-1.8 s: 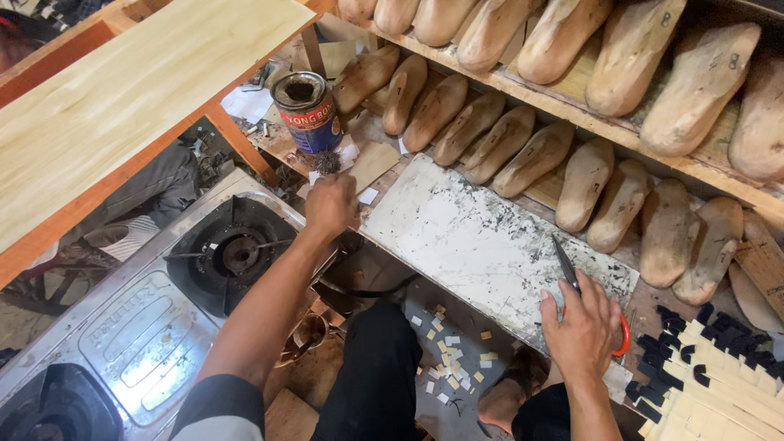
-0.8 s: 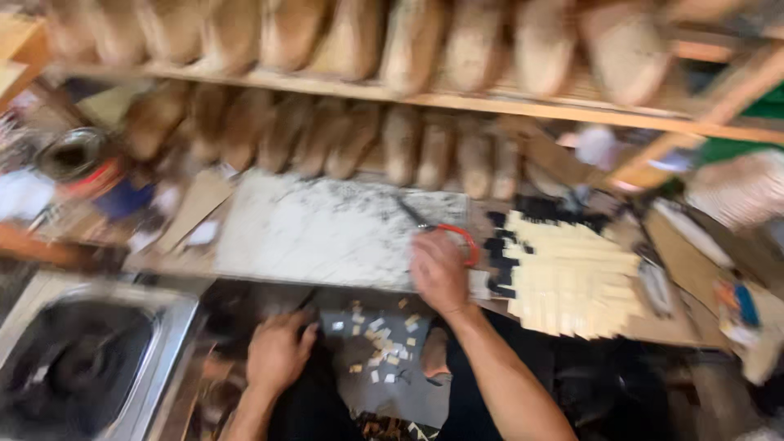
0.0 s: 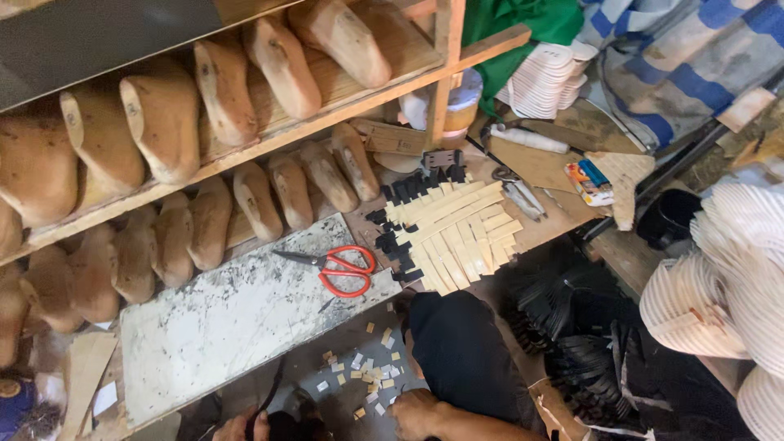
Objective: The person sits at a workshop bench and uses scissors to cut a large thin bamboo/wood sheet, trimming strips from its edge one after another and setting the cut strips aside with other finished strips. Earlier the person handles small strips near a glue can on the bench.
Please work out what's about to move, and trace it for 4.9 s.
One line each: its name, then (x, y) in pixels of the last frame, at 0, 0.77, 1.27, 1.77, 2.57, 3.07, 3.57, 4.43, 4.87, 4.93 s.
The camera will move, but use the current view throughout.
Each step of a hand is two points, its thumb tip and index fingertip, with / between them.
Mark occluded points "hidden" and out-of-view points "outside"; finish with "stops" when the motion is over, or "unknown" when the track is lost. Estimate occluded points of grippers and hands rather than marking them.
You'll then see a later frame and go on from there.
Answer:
long tan glue-coated sheet: hidden (134, 64) (134, 64) (134, 64) (100, 68) (82, 69) (81, 110) (148, 177) (88, 68) (94, 61)
left hand: (266, 400)/(256, 392) (262, 378)/(253, 373) (271, 378)/(259, 371) (125, 349)/(131, 331) (38, 82)/(51, 94) (16, 60)/(43, 63) (28, 194)/(1, 187) (36, 301)/(4, 280) (23, 107)/outside (28, 97)/(12, 86)
right hand: (399, 435)/(392, 422) (391, 412)/(387, 404) (391, 408)/(387, 402) (317, 280)/(313, 263) (296, 269)/(293, 249) stops

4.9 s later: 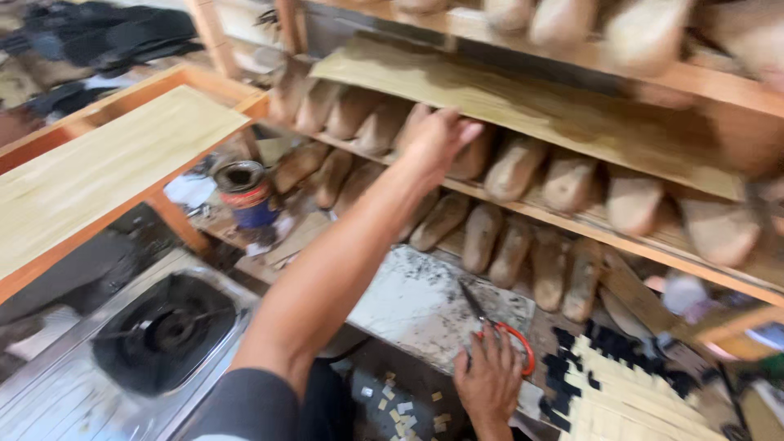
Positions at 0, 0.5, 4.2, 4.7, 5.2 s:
long tan glue-coated sheet: (104, 172) (104, 172) outside outside outside
long tan glue-coated sheet: (514, 108) (484, 98) hidden hidden hidden
left hand: (459, 103)/(454, 89) (482, 117)/(481, 106) outside outside outside

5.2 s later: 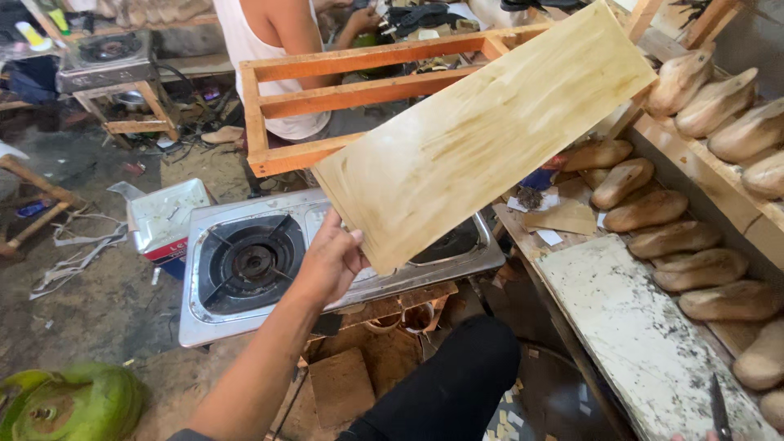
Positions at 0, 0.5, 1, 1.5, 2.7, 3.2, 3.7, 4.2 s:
long tan glue-coated sheet: (484, 137) (484, 161) (486, 158) (482, 151) (551, 438) outside outside outside
left hand: (359, 235)/(362, 192) (377, 264)/(376, 221) (385, 268)/(385, 232) (383, 279)/(383, 239) (394, 362)/(402, 342) (550, 372)/(561, 368) (561, 342)/(569, 352) (577, 358)/(589, 366)
right hand: (683, 405)/(714, 405) (445, 291)/(465, 250) (395, 265)/(410, 225) (373, 281)/(382, 249) outside outside outside outside

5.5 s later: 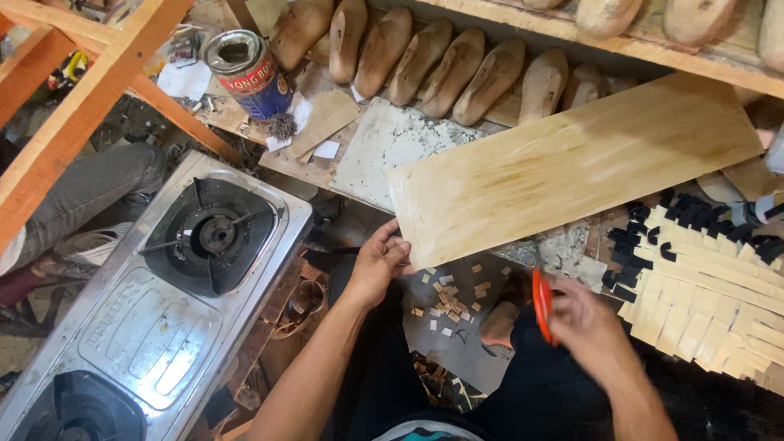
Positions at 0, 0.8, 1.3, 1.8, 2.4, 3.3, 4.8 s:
red-handled scissors: (540, 279) (461, 337) (453, 318) (452, 315) (451, 314) (455, 315) (446, 289)
long tan glue-coated sheet: (576, 169) (563, 171) (555, 175) (550, 176) (550, 176) (556, 175) (561, 174)
left hand: (407, 246)/(405, 220) (411, 266)/(405, 231) (415, 268)/(407, 235) (416, 270)/(407, 236) (417, 270)/(407, 235) (412, 251)/(402, 221) (415, 257)/(409, 231)
right hand: (549, 322)/(551, 285) (451, 372)/(458, 356) (442, 351)/(450, 335) (443, 349)/(448, 331) (440, 348)/(445, 330) (446, 347)/(453, 342) (436, 320)/(444, 317)

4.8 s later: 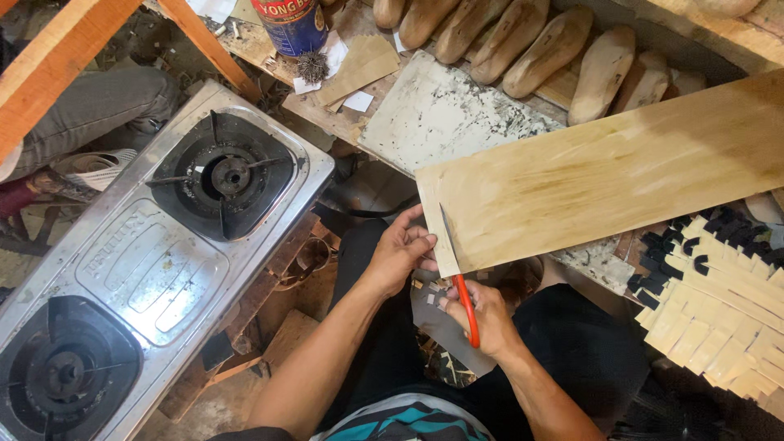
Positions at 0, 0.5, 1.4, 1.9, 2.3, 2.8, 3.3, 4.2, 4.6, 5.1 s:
red-handled scissors: (458, 274) (462, 280) (453, 260) (451, 240) (462, 258) (472, 320) (462, 338) (463, 334) (469, 337) (478, 356)
long tan glue-coated sheet: (606, 175) (608, 172) (617, 187) (628, 185) (633, 196) (633, 196) (633, 196) (633, 196) (626, 197) (630, 180)
narrow tan strip: hidden hidden (435, 238) (438, 235) (417, 205) (404, 113) stops
left hand: (433, 238)/(430, 209) (424, 209)/(421, 186) (424, 209)/(411, 172) (428, 206)/(424, 175) (402, 181)/(388, 151) (387, 97)/(382, 64) outside (408, 185)/(404, 151) (443, 252)/(442, 232) (442, 221)/(450, 210)
right hand: (444, 303)/(451, 301) (459, 311)/(452, 313) (435, 289)/(439, 285) (431, 264)/(426, 255) (442, 283)/(444, 282) (454, 347)/(458, 343) (450, 373)/(456, 367) (442, 351)/(456, 344) (451, 362)/(460, 356) (460, 381)/(462, 374)

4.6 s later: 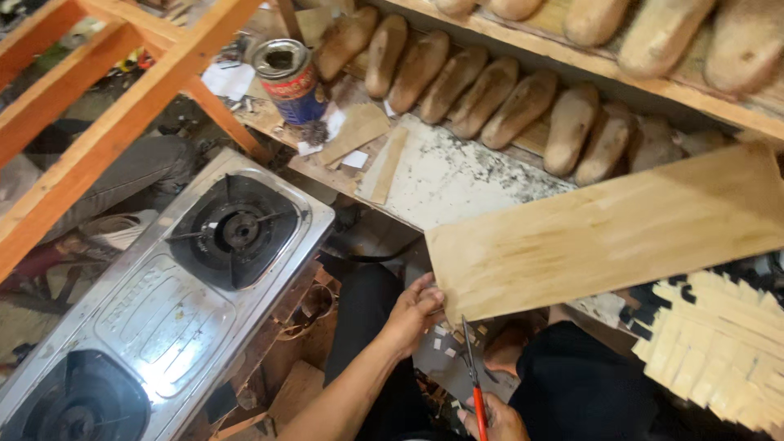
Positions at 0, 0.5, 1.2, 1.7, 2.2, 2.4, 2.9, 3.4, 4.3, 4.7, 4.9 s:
red-handled scissors: (475, 385) (483, 404) (474, 350) (474, 345) (474, 346) (473, 346) (470, 340) (469, 328) (472, 324) (462, 308) (462, 310)
long tan glue-coated sheet: (606, 235) (606, 220) (604, 217) (602, 217) (600, 217) (600, 218) (596, 216) (603, 228) (608, 227) (602, 230) (602, 231)
left hand: (439, 296)/(438, 277) (436, 265)/(443, 255) (444, 293)/(436, 251) (444, 296)/(434, 253) (443, 297)/(434, 254) (443, 296)/(434, 253) (441, 277)/(433, 241) (443, 284)/(435, 248) (435, 267)/(432, 238) (434, 271)/(433, 245) (436, 272)/(434, 244)
right hand: (457, 412)/(468, 406) (466, 432)/(468, 425) (458, 379)/(465, 368) (460, 375)/(467, 365) (460, 375)/(467, 370) (460, 376)/(467, 375) (454, 366)/(460, 366) (455, 356)/(459, 358) (464, 355)/(463, 361) (446, 333)/(445, 335) (445, 336)/(446, 334)

